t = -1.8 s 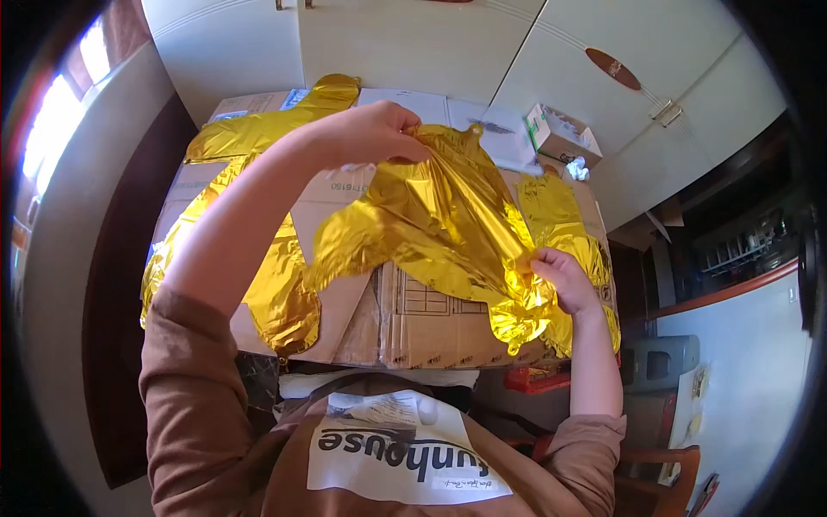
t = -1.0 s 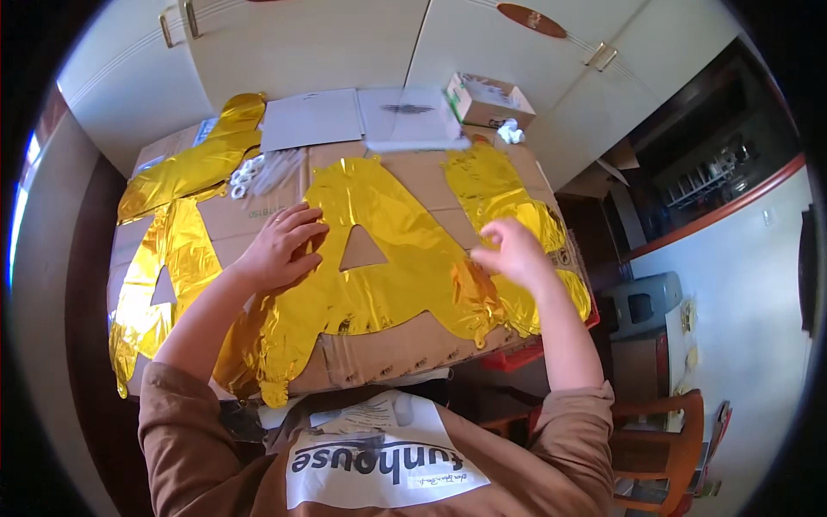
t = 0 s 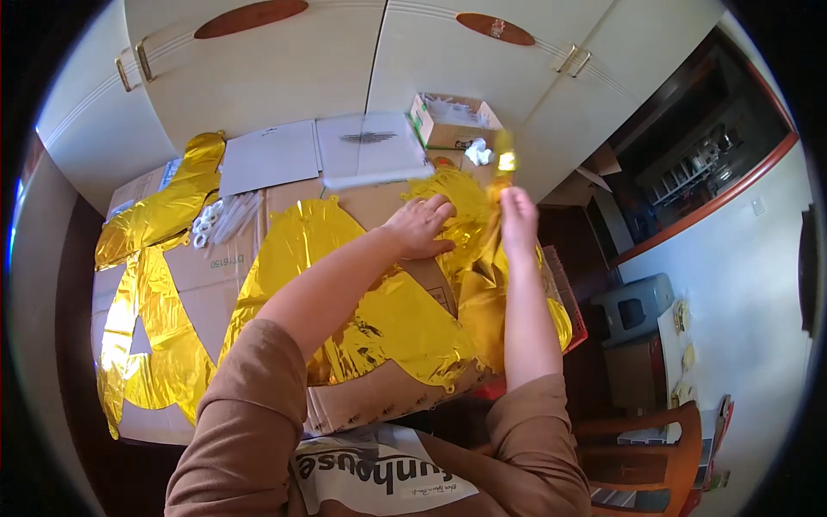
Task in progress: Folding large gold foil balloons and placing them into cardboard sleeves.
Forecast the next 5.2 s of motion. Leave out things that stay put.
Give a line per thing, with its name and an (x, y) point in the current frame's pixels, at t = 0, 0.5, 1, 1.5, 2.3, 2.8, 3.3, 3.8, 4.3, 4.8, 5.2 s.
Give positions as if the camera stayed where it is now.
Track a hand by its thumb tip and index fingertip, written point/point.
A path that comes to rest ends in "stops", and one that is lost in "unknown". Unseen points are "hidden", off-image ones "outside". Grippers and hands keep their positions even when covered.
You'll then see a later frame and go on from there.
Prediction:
gold foil letter F balloon: (488, 265) (687, 370) (387, 252) (327, 310) (331, 292) (315, 294) stops
gold foil letter L balloon: (168, 209) (168, 209) (168, 209) (168, 209) (168, 209) (168, 209) (168, 209) (168, 209) (153, 223) (154, 220) (186, 197)
left hand: (451, 241)/(450, 217) (448, 245)/(449, 223) (315, 284)/(314, 256) (275, 330)/(267, 298) (223, 191)/(223, 189) (223, 192)/(220, 191) (218, 183)/(215, 182) (209, 178)/(210, 178) (216, 184)/(213, 184) (206, 174)/(203, 177) (165, 163)/(160, 158)
right hand: (505, 190)/(499, 192) (731, 352)/(729, 343) (404, 162)/(403, 167) (299, 202)/(312, 197) (313, 212)/(317, 213) (229, 186)/(231, 177) (242, 184)/(238, 171) (238, 187)/(231, 183) (235, 182)/(228, 170) (220, 180)/(216, 174) (219, 199)/(213, 197)

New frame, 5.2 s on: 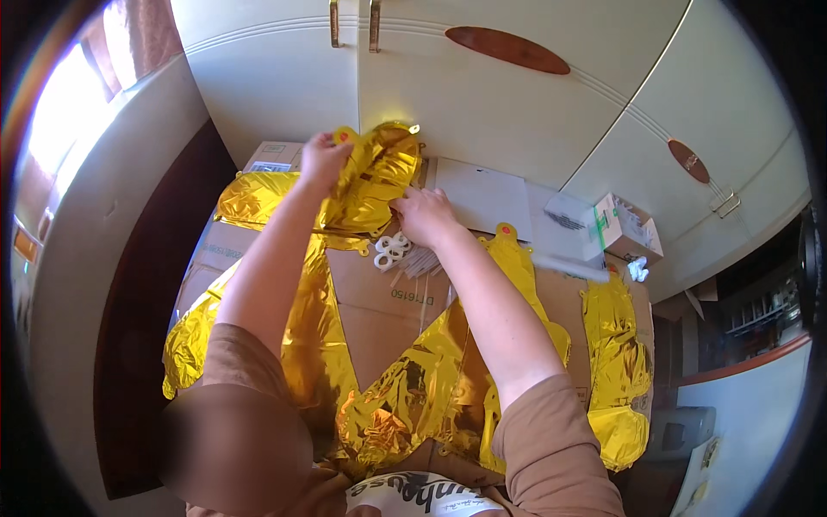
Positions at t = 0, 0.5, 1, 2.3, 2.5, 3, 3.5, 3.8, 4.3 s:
gold foil letter L balloon: (355, 187) (162, 142) (146, 158) (504, 372) (500, 372) (500, 372) (500, 372) (500, 372) (505, 389)
left hand: (352, 144)/(345, 135) (114, 79)/(106, 82) (133, 108)/outside (476, 267)/(455, 213) (457, 305)/(459, 280) (452, 351)/(458, 334) (467, 397)/(486, 373) (461, 395)/(481, 371) (467, 394)/(482, 371)
right hand: (404, 214)/(395, 207) (405, 214)/(398, 209) (393, 188)/(432, 47) (518, 467)/(514, 454) (515, 458)/(511, 445) (510, 458)/(507, 445) (504, 471)/(506, 452) (556, 481)/(560, 479) (533, 433)/(565, 402)

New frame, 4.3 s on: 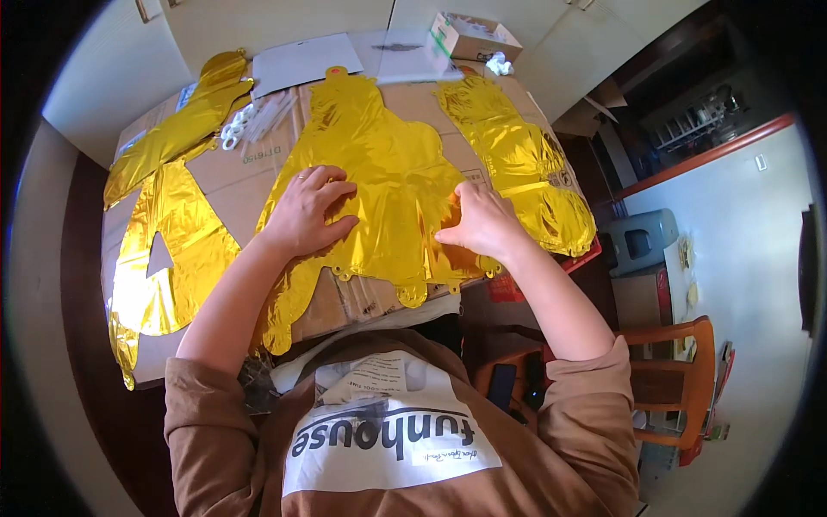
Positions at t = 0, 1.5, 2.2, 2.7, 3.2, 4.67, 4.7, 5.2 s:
gold foil letter F balloon: (424, 142) (424, 142) (424, 142) (424, 142) (424, 142) (374, 157) stops
left hand: (349, 218)/(350, 189) (342, 219)/(350, 189) (343, 221)/(350, 188) (344, 217)/(350, 188) (391, 215)/(405, 195) stops
right hand: (444, 233)/(464, 192) (431, 248)/(425, 227) (422, 240)/(413, 217) (412, 249)/(406, 219) (408, 252)/(404, 217) (386, 137)/(386, 131) (383, 139)/(377, 133) (399, 167)/(386, 155)

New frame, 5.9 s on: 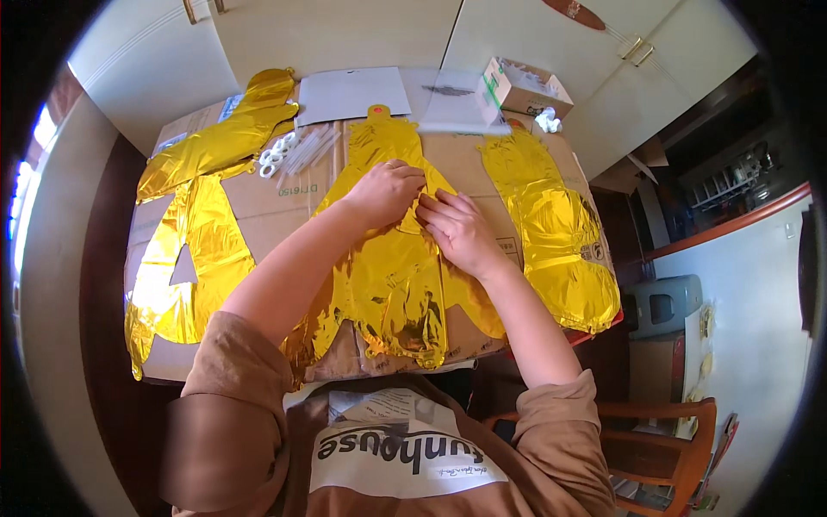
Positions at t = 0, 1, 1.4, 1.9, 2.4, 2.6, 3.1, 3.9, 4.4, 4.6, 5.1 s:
gold foil letter A balloon: (375, 252) (375, 252) (375, 252) (375, 252) (375, 252) (375, 252) (406, 272) (394, 258) stops
left hand: (413, 193)/(422, 182) (420, 190)/(428, 177) (390, 189)/(399, 175) (390, 261)/(389, 211) (414, 293)/(413, 226) (412, 293)/(410, 227) (414, 291)/(413, 226) (375, 275)/(389, 219) (376, 213)/(391, 194) (425, 219)/(432, 201) (423, 208)/(430, 188)
right hand: (429, 224)/(422, 210) (451, 242)/(435, 233) (452, 243)/(437, 232) (450, 244)/(435, 235) (452, 243)/(442, 226) (494, 271)/(509, 253) (501, 298)/(513, 297) (431, 254)/(430, 224) (432, 263)/(433, 225) (425, 264)/(430, 224) (439, 350)/(434, 300)

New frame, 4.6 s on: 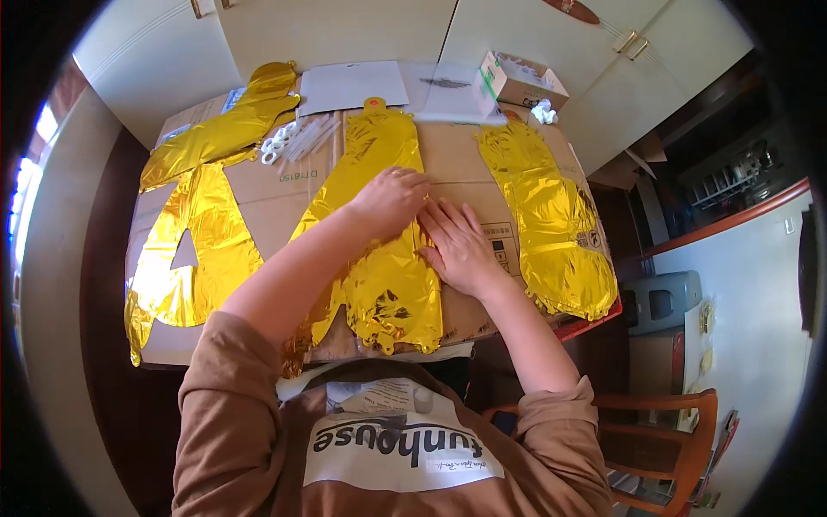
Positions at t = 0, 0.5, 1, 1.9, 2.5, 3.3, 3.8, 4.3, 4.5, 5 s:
gold foil letter A balloon: (388, 246) (388, 246) (388, 246) (378, 234) (385, 229) (391, 216) stops
left hand: (422, 205)/(429, 187) (420, 194)/(427, 175) (422, 192)/(429, 173) (293, 318)/(259, 306) (373, 290)/(377, 260) (354, 246)/(362, 213) (352, 204)/(358, 174) (347, 192)/(353, 161) (372, 217)/(377, 181) (383, 240)/(384, 205)
right hand: (422, 250)/(427, 210) (437, 334)/(431, 284) (408, 281)/(404, 252) (409, 280)/(402, 254) (418, 279)/(409, 250) (373, 273)/(364, 250) (360, 298)/(353, 272) (362, 307)/(351, 281) (366, 312)/(358, 287) (355, 103)/(362, 91)

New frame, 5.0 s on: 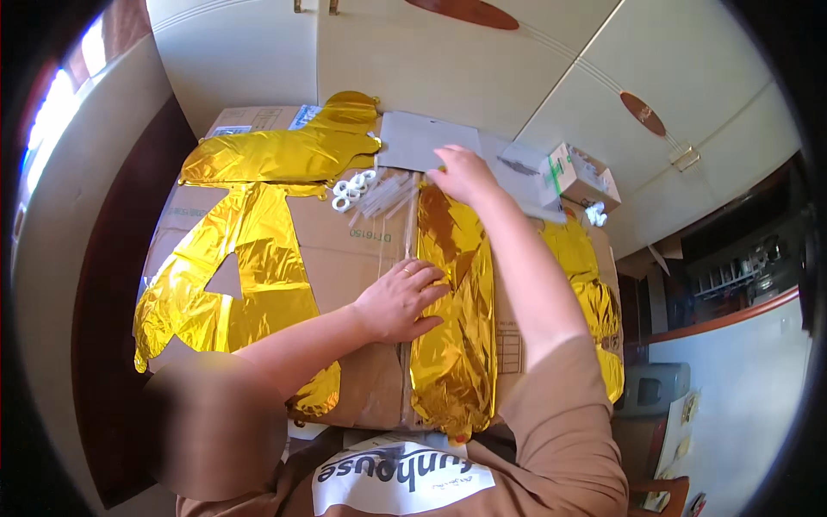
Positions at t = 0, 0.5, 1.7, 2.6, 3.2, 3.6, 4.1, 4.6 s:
gold foil letter A balloon: (455, 291) (455, 291) (455, 291) (455, 291) (438, 367) (443, 367) (443, 361) (457, 411)
printed FALL cardboard insert: (424, 141) (428, 139) (460, 320) (456, 318) (453, 314) (452, 314) (451, 314) (466, 358)
left hand: (438, 320)/(446, 287) (436, 321)/(446, 287) (427, 339)/(438, 317) (415, 329)/(427, 308) (419, 329)/(428, 307) (424, 330)/(427, 307) (425, 330)/(429, 308) (437, 378)/(450, 356)
right hand: (429, 166)/(437, 154) (412, 161)/(413, 161) (499, 354)/(493, 351) (471, 419)/(471, 427) (480, 357)/(494, 364) (488, 365)/(492, 374) (481, 357)/(484, 360) (498, 406)/(499, 407)

